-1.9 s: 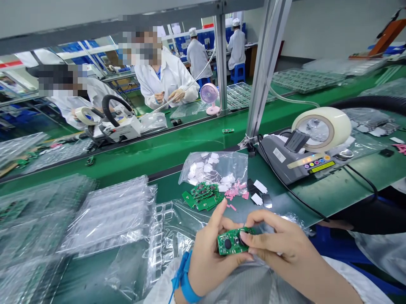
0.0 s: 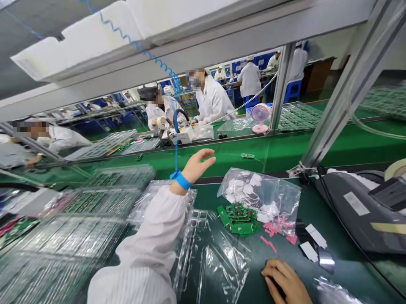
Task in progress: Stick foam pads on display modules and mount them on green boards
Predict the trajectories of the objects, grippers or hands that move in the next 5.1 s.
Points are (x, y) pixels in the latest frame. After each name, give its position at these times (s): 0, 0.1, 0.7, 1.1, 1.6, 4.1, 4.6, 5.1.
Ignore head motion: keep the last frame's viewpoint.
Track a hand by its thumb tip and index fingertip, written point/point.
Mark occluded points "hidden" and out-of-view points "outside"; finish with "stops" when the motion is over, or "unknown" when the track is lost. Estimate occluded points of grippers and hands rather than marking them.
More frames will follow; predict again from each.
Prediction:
clear plastic display frame: hidden hidden (196, 220) (268, 277) (301, 265) hidden outside outside
dark glass display panel: hidden hidden hidden hidden hidden hidden (315, 303) outside
left hand: (214, 158)/(213, 152) (214, 182)/(216, 174) (204, 216)/(199, 222) (268, 284)/(264, 269) (308, 264)/(301, 245) unknown
right hand: (267, 279)/(261, 278) (265, 277)/(260, 274) (246, 302)/(232, 279) (285, 294)/(271, 272) (333, 257)/(330, 237) unknown

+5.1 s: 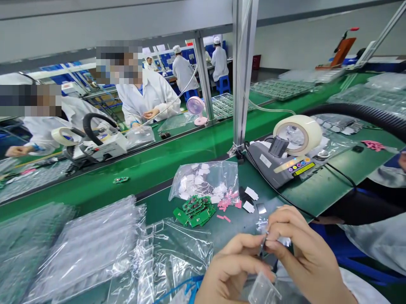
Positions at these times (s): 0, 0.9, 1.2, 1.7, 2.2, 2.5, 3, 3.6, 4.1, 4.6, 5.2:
clear plastic display frame: (263, 291) (268, 278) (249, 251) (256, 259) (239, 260) (234, 271) (262, 295) (239, 256) (258, 281) (255, 274) (233, 261)
dark glass display panel: (264, 245) (265, 239) (256, 232) (257, 234) (259, 240) (256, 251) (261, 249) (246, 235) (259, 244) (255, 238) (249, 241)
left hand: outside/(273, 283) outside/(278, 267) (244, 252)/(255, 238) (256, 267)/(259, 245) (232, 268)/(252, 252) (227, 281)/(250, 263) outside/(276, 286) (233, 267)/(250, 249) outside/(270, 272) (258, 301)/(262, 261) (224, 261)/(246, 255)
right hand: (270, 236)/(272, 247) (270, 231)/(272, 244) (277, 245)/(282, 258) (261, 239)/(256, 221) (273, 261)/(259, 230) (270, 274)/(257, 239) (267, 240)/(270, 249) (273, 261)/(280, 276) (270, 242)/(256, 233) (266, 240)/(258, 242) (269, 234)/(265, 218)

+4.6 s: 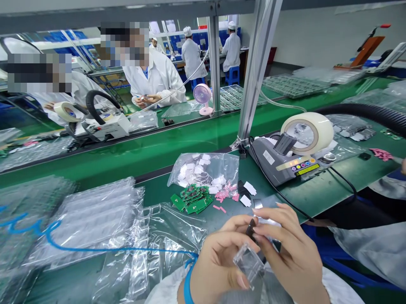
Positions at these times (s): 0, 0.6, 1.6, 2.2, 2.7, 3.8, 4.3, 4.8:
clear plastic display frame: (248, 263) (227, 248) (233, 228) (220, 221) (218, 219) (200, 225) (232, 242) (236, 252)
dark glass display panel: (251, 230) (246, 231) (251, 231) (221, 221) (218, 219) (200, 225) (234, 243) (237, 253)
pink foam strip: (223, 209) (223, 209) hidden hidden hidden (225, 207) (231, 229) (232, 240)
left hand: (249, 288)/(256, 251) (219, 248)/(240, 244) (244, 238)/(233, 218) (227, 225)/(215, 222) (227, 223)/(213, 218) (191, 219)/(210, 208) (229, 235)/(245, 235) (234, 245)/(247, 255)
right hand: (262, 232)/(253, 234) (263, 228)/(261, 212) (258, 248)/(258, 227) (223, 230)/(230, 221) (218, 230)/(225, 215) (222, 207)/(225, 209) (242, 226)/(238, 237) (236, 233)/(239, 243)

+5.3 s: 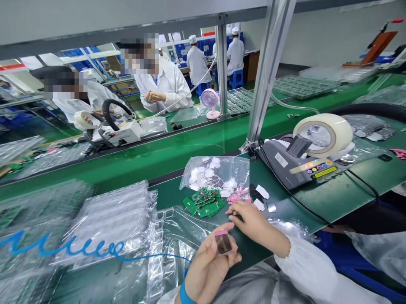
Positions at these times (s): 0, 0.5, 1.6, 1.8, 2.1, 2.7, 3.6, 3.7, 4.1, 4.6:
clear plastic display frame: (223, 243) (219, 236) (254, 246) (254, 251) (261, 250) (262, 247) (270, 244) (273, 247) (274, 244) (274, 242)
dark glass display panel: (223, 244) (219, 236) (254, 247) (254, 252) (261, 251) (262, 247) (270, 245) (274, 248) (274, 245) (275, 244)
pink foam strip: (221, 233) (219, 226) (252, 233) (253, 238) (257, 237) (257, 235) (267, 232) (270, 234) (269, 232) (270, 231)
white backlight pad: (259, 204) hidden (274, 237) (275, 245) (274, 240) (272, 238) (286, 238) (293, 243) (321, 228) (301, 266)
left hand: (217, 240)/(231, 227) (214, 230)/(226, 224) (245, 238)/(265, 235) (244, 242)/(267, 241) (254, 251)/(264, 241) (257, 248)/(265, 238) (262, 239)/(281, 236) (265, 240)/(285, 236) (266, 240)/(282, 236) (270, 242)/(279, 238)
right hand: (232, 214)/(230, 215) (250, 213)/(246, 210) (280, 231)/(275, 234) (275, 229)/(270, 231) (270, 227)/(259, 227) (273, 229)/(262, 228) (295, 230)/(275, 223) (299, 237)/(273, 233) (327, 232)/(301, 222) (311, 291)/(286, 252)

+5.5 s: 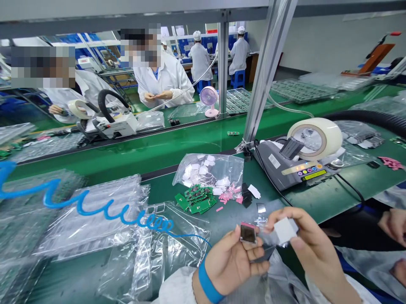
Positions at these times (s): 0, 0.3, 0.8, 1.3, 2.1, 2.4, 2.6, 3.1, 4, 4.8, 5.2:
clear plastic display frame: (248, 234) (246, 235) (254, 244) (250, 252) (250, 246) (247, 244) (251, 247) (274, 254) (259, 228) (248, 220) (216, 231)
dark glass display panel: (248, 234) (246, 235) (253, 245) hidden hidden hidden hidden hidden (259, 228) (248, 220) (216, 231)
white backlight pad: (285, 231) (276, 211) (262, 236) (252, 251) (251, 245) (248, 242) (251, 246) (274, 256) (260, 238) (250, 228) (216, 234)
left hand: (238, 224)/(257, 236) (236, 222)/(258, 238) (242, 226)/(261, 251) (245, 230)/(260, 256) (247, 241)/(257, 247) (248, 239)/(256, 245) (255, 249)/(261, 247) (269, 244)/(277, 247) (253, 227)/(259, 225) (244, 218)/(245, 224) (212, 231)/(210, 237)
right hand: (292, 236)/(278, 221) (281, 211)/(269, 200) (269, 256)/(259, 238) (262, 263)/(251, 258) (254, 255)/(252, 256) (254, 254)/(250, 259) (259, 264)/(251, 266) (292, 253)/(262, 240) (311, 189)/(308, 195) (253, 217)/(257, 223) (223, 210)/(222, 213)

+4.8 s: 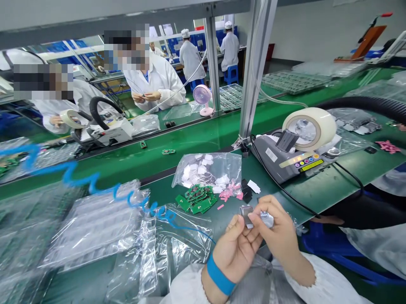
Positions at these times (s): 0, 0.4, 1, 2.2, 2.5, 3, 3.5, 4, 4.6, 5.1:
clear plastic display frame: (247, 216) (216, 230) (193, 230) hidden hidden hidden hidden hidden (265, 218) (265, 221)
dark glass display panel: (247, 216) (216, 230) (193, 230) hidden hidden hidden hidden hidden hidden hidden
white backlight pad: (249, 224) (216, 233) hidden hidden hidden hidden hidden hidden hidden hidden
pink foam strip: (220, 207) (220, 207) (205, 219) hidden hidden hidden hidden hidden hidden hidden
green circuit board: hidden hidden (206, 208) (228, 256) (231, 252) (233, 250) (232, 238) (229, 236) (256, 226) (249, 222)
left hand: (243, 215)/(245, 220) (211, 230)/(210, 237) (195, 231)/(197, 221) (243, 263)/(212, 209) (247, 264)/(216, 208) (254, 275)/(224, 207) (246, 257)/(225, 202) (240, 236)/(232, 207) (271, 236)/(251, 183) (262, 226)/(248, 185)
right hand: (252, 213)/(256, 218) (223, 208)/(222, 211) (209, 200)/(207, 202) (255, 265)/(238, 255) (254, 254)/(242, 238) (252, 243)/(244, 253) (250, 237)/(237, 239) (244, 228)/(226, 219) (269, 216)/(264, 217) (265, 215)/(262, 218)

